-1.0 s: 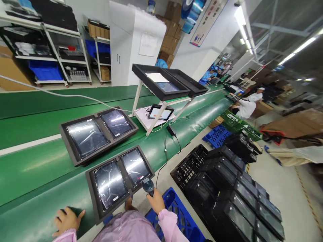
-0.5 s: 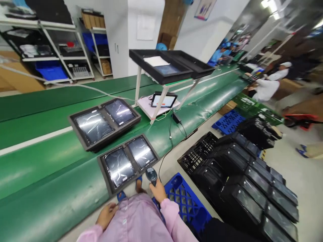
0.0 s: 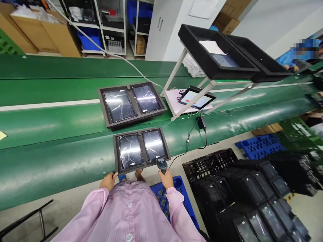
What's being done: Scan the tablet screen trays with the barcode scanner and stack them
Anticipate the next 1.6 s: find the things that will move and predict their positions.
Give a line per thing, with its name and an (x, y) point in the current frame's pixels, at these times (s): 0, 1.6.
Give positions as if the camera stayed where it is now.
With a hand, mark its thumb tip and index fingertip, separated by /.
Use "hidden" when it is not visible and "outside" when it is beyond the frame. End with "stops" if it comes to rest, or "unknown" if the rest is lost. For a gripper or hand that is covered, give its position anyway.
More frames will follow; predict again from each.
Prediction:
black handheld barcode scanner: (162, 165) (144, 173)
right hand: (160, 170)/(161, 170) (142, 179)/(143, 176)

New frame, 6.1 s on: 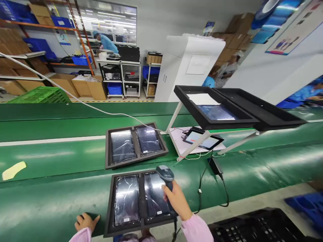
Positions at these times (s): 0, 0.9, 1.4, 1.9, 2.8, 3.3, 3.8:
black handheld barcode scanner: (167, 177) (152, 159) (184, 174) (187, 175) (193, 177) stops
black foam tray with two tablet screens: (135, 143) (135, 143) (135, 143) (140, 141) (137, 153) (142, 201) (142, 205)
left hand: (98, 214)/(86, 214) (104, 219)/(86, 220) unknown
right hand: (163, 184)/(164, 183) (150, 164)/(153, 164) (182, 180)/(183, 178) unknown

